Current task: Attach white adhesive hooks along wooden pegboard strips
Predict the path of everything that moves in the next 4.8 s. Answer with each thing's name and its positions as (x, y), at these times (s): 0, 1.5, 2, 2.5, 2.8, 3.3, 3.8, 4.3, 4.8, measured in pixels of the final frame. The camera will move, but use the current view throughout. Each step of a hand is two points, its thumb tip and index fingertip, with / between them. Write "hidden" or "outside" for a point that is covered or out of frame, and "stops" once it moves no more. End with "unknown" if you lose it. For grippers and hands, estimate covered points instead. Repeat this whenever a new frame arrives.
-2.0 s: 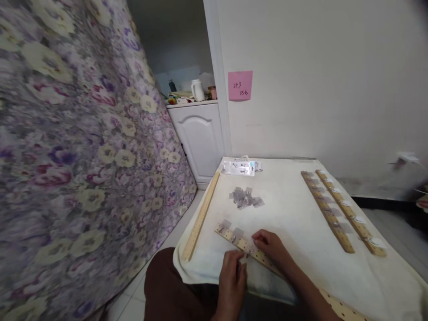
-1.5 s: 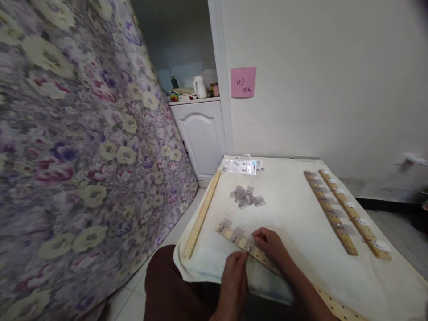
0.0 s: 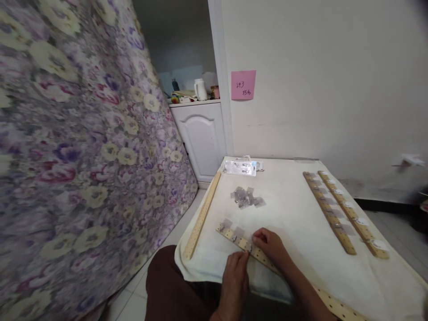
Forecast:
clear adhesive hook: (260, 202) (260, 202) (258, 203) (270, 215) (277, 241) (268, 248) stops
left hand: (243, 270)/(251, 254) (240, 269)/(249, 267) unknown
right hand: (255, 239)/(254, 240) (265, 221)/(264, 219) (260, 202)/(263, 202) (274, 209)/(274, 212) (280, 233)/(275, 230) (273, 247)/(268, 245) (273, 247)/(268, 244) (271, 247)/(268, 245) (269, 254)/(267, 245)

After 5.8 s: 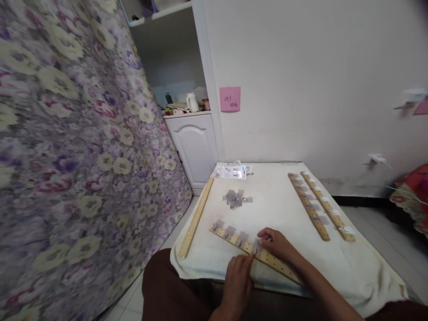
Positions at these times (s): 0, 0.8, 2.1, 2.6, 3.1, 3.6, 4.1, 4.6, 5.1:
wooden pegboard strip: (255, 252) (255, 249) (243, 236) stops
clear adhesive hook: (257, 246) (240, 227) stops
clear adhesive hook: (247, 200) (247, 200) (247, 200) (247, 200) (253, 204) (255, 233) (252, 237) stops
left hand: (246, 277)/(255, 257) (248, 277)/(255, 268) unknown
right hand: (261, 242)/(259, 238) (270, 258)/(269, 253) (253, 207)/(252, 204) (251, 203)/(250, 199) (256, 204)/(257, 206) (252, 229)/(251, 233) (252, 232)/(249, 234) stops

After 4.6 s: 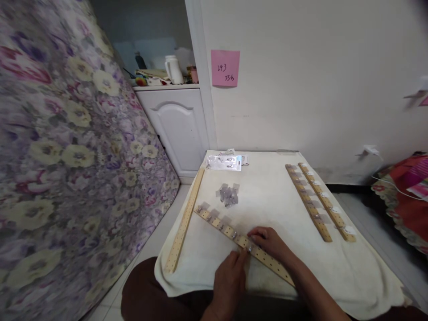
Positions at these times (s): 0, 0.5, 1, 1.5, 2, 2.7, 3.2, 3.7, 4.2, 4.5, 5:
clear adhesive hook: hidden hidden hidden hidden hidden hidden hidden (233, 198) (247, 207) (253, 221) (263, 257)
left hand: (237, 271)/(247, 250) (237, 271)/(247, 249) (237, 271)/(248, 250) (236, 271)/(248, 250) (236, 271)/(248, 250) (237, 272)/(247, 249) (235, 270)/(243, 264) unknown
right hand: (253, 238)/(248, 238) (254, 238)/(249, 238) (253, 238)/(250, 238) (252, 243)/(249, 237) (251, 243)/(248, 236) (251, 240)/(249, 234) (257, 222)/(256, 221) (238, 201)/(239, 201) (254, 208)/(254, 211) (260, 228)/(261, 232) (265, 252)/(266, 250)

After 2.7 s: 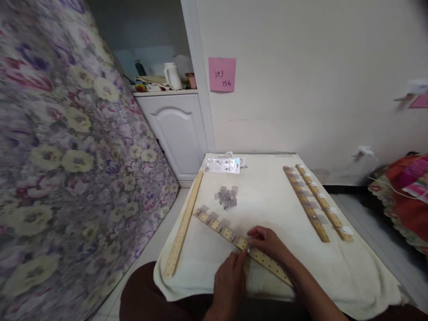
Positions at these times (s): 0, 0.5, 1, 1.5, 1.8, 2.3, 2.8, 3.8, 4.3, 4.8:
clear adhesive hook: hidden hidden (232, 200) (246, 209) (251, 223) (261, 259) (274, 259) (269, 256) stops
left hand: (236, 274)/(246, 252) (234, 273)/(243, 267) unknown
right hand: (250, 242)/(248, 237) (255, 224)/(255, 223) (236, 203)/(238, 203) (252, 210)/(253, 213) (258, 229)/(259, 233) (263, 253)/(264, 252) (273, 249)/(276, 252) stops

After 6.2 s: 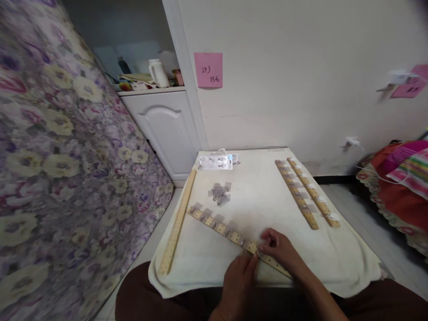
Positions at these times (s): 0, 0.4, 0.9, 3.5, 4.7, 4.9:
clear adhesive hook: hidden hidden hidden (236, 209) (281, 256) (281, 255)
right hand: (262, 248)/(263, 241) (262, 248)/(261, 240) (265, 234)/(266, 234) (242, 207)/(244, 208) (284, 252)/(281, 251) (283, 252)/(281, 251)

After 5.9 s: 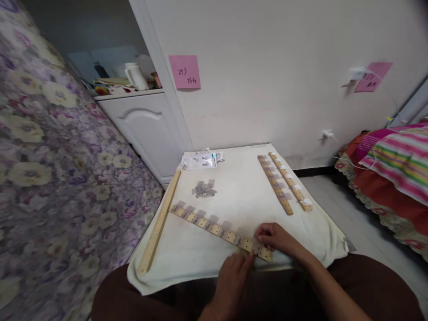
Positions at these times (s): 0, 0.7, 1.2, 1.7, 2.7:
left hand: (244, 277)/(255, 254) (244, 276)/(255, 255) (245, 276)/(255, 255) (244, 276)/(254, 257) (197, 255)/(200, 244)
right hand: (259, 239)/(258, 240) (259, 245)/(260, 241) (258, 247)/(258, 239) (260, 241)/(258, 234) (263, 265)/(267, 257)

